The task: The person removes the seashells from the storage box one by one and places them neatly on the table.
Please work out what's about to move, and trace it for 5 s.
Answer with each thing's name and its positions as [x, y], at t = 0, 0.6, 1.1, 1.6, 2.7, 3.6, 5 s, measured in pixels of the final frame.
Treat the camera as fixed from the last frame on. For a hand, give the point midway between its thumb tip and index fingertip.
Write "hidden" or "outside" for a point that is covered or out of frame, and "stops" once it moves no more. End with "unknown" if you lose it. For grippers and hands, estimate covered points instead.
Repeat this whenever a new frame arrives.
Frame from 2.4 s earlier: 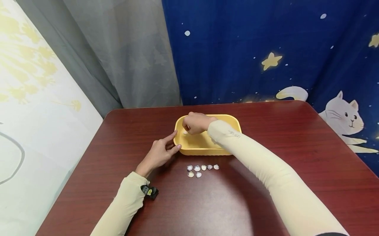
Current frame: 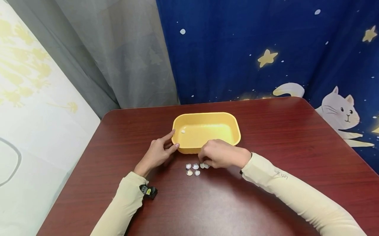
small white seashell: [206, 166] [205, 173] stops
right hand: [202, 165] [202, 171] [200, 170] [201, 172] [202, 172] [200, 146] [180, 132]

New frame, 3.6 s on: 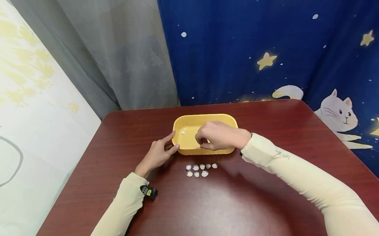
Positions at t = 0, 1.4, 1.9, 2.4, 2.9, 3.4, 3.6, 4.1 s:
small white seashell: [183, 132] hidden hidden hidden hidden hidden hidden [201, 137]
right hand: [200, 147] [180, 133] [180, 133] [181, 133] [186, 130] [190, 128] [192, 129] [197, 137]

